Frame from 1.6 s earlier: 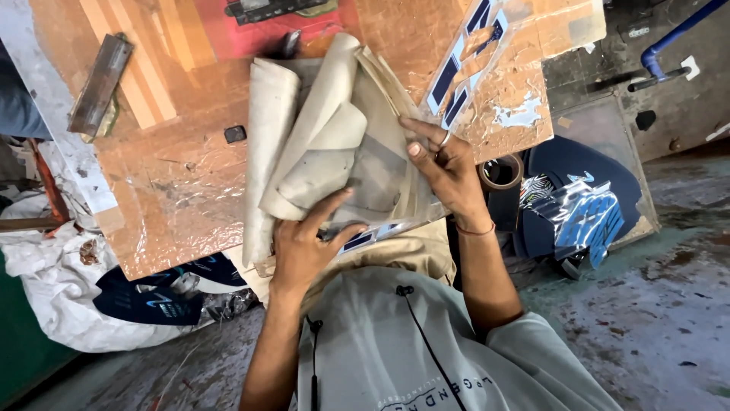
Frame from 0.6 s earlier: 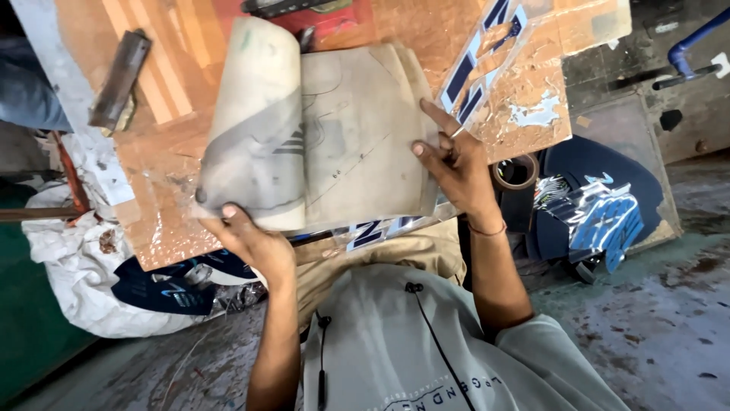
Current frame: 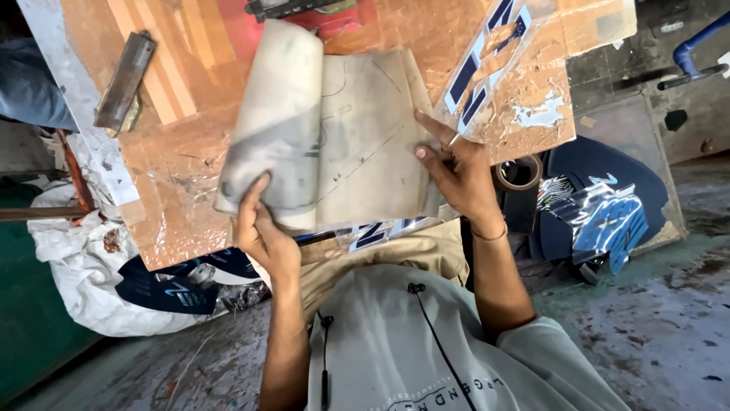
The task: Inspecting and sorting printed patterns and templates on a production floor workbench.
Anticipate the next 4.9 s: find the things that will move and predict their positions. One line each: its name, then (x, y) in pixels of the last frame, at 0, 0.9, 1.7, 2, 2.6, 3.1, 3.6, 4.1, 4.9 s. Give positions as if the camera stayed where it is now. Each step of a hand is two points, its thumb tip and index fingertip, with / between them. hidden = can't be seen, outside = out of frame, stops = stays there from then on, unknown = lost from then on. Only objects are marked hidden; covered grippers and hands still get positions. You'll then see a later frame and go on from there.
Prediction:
roll of translucent pattern sheets: (325, 135) (339, 136) (311, 135) (311, 134) (310, 135) (315, 137) (298, 139) (321, 138) (319, 136)
left hand: (262, 205)/(259, 177) (361, 225)/(322, 199) (219, 207)/(173, 205) (221, 210)/(179, 209) (257, 207)/(257, 186) (352, 234)/(288, 182) (338, 235)/(289, 189) (327, 213)/(283, 185) (276, 201)/(267, 189)
right hand: (419, 152)/(420, 115) (423, 145)/(427, 108) (421, 147)/(423, 112) (422, 143)/(420, 138) (419, 143)/(424, 153) (401, 155)/(413, 159) (375, 145)/(383, 162) (432, 133)/(435, 151) (429, 139)/(436, 157)

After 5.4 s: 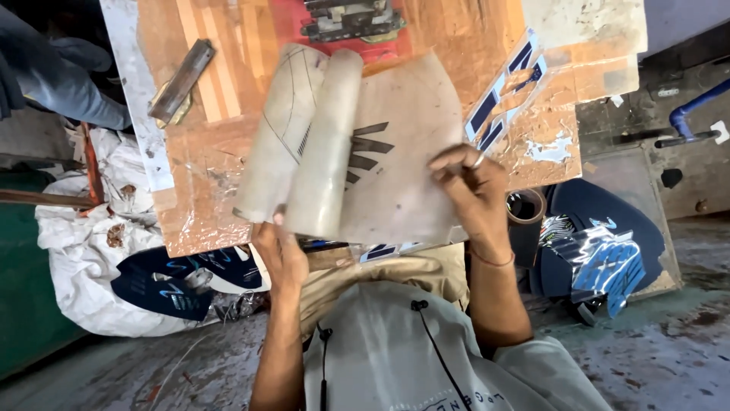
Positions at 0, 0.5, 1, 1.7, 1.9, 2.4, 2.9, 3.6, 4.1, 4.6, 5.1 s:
roll of translucent pattern sheets: (348, 148) (321, 147) (301, 144) (299, 145) (296, 141) (293, 143) (281, 144) (320, 164) (335, 172) (372, 145) (353, 221)
left hand: (284, 215)/(289, 203) (286, 221)/(284, 216) (301, 212)/(288, 194) (309, 219)/(308, 206) (297, 212)/(296, 195) (303, 215)/(293, 188) (312, 213)/(296, 184) (329, 249)/(314, 211) (270, 230)/(222, 198) (383, 222)/(339, 173) (354, 266)/(340, 223)
right hand: (442, 176)/(435, 168) (400, 202)/(382, 169) (310, 259)/(310, 165) (314, 205)/(327, 147) (312, 202)/(326, 141) (311, 196)/(324, 140) (310, 194)/(321, 144) (321, 206)/(326, 166) (363, 226)/(381, 178) (420, 211)/(408, 162) (413, 243)/(385, 210)

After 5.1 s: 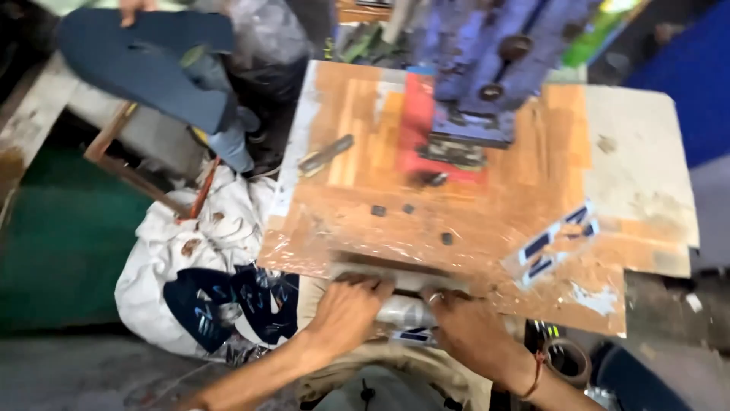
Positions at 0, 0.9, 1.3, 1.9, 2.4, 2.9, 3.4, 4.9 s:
roll of translucent pattern sheets: (397, 291) (415, 289) (421, 291) (436, 293) (441, 257) (441, 253) (443, 251) (427, 261)
left hand: (384, 330)/(387, 288) (382, 322)/(386, 278) (386, 318)/(397, 284) (399, 315)/(394, 268) (394, 278)/(390, 234) (395, 268)/(398, 234) (401, 279)/(404, 238) (372, 274)/(391, 258)
right hand: (440, 330)/(425, 293) (470, 323)/(454, 289) (467, 332)/(448, 286) (468, 294)/(474, 284) (476, 256)/(489, 241) (469, 265)/(488, 232) (465, 258)/(482, 223) (470, 313)/(471, 264)

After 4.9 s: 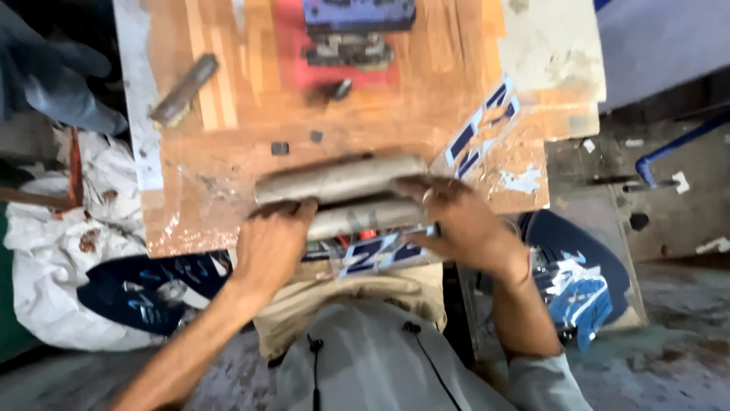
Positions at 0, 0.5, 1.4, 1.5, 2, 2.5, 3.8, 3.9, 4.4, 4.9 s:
roll of translucent pattern sheets: (348, 196) (359, 196) (355, 174) (350, 177) (347, 196) (353, 187) (362, 241) (365, 244) (346, 237) hidden
left hand: (292, 227)/(309, 203) (312, 231)/(327, 199) (320, 200)/(323, 164) (319, 215)/(320, 188) (333, 229)/(327, 198) (340, 218)/(322, 172) (302, 243)/(287, 236) (304, 242)/(291, 241) (290, 251)/(281, 253) (156, 144)/(126, 121)
right hand: (404, 239)/(394, 188) (392, 233)/(389, 210) (382, 200)/(362, 159) (380, 188)/(363, 154) (384, 184)/(376, 164) (391, 189)/(385, 170) (379, 256)/(394, 236) (379, 258)/(394, 231) (405, 248)/(410, 229) (269, 190)/(276, 177)

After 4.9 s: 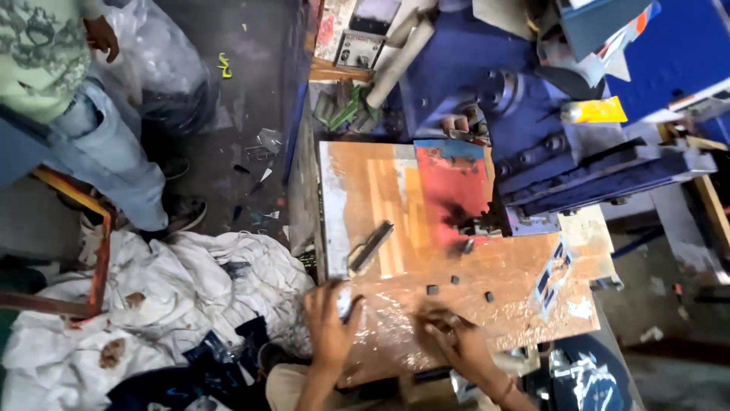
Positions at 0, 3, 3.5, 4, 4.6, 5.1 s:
dark grey panel with white trim: (593, 25) outside (600, 258) outside hidden hidden
right hand: (432, 331)/(435, 320) outside (631, 296)/(624, 286) outside outside outside

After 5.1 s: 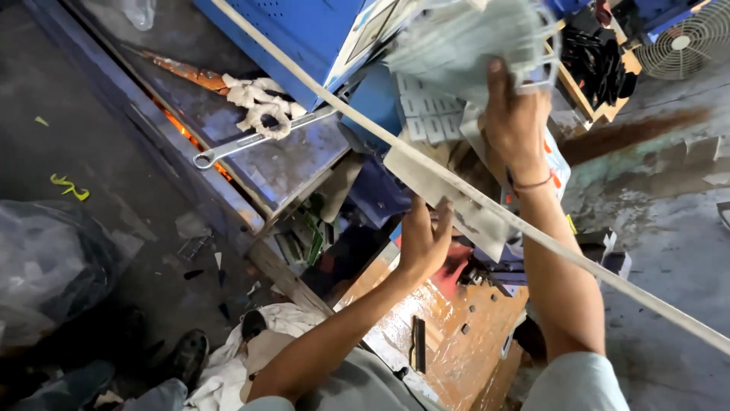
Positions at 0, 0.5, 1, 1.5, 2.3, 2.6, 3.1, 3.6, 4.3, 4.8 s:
bunch of clear grid-pattern templates: (473, 48) (511, 45) (540, 45) (547, 63) (560, 53) (557, 56) (554, 61) (583, 71) (551, 63) (467, 186)
stack of blue, black and red material pieces: (374, 105) (374, 90) (389, 60) (388, 76) (376, 72) (403, 61) (416, 70) (427, 69) (392, 87) (379, 101)
left hand: (452, 206)/(437, 188) (404, 123)/(367, 87) (427, 106)/(426, 74) (443, 156)/(446, 112) (396, 102)/(371, 87) (419, 129)/(421, 71) (434, 130)/(438, 104) (424, 138)/(444, 115) (388, 125)/(380, 98) (357, 219)/(344, 192)
right hand: (496, 63)/(496, 63) (532, 66)/(520, 86) (561, 80)/(562, 74) (575, 88)/(588, 84) (581, 83)/(590, 74) (573, 85)/(584, 82) (574, 90)/(584, 83) (585, 108)/(599, 99) (547, 108)/(551, 110) (482, 186)/(458, 137)

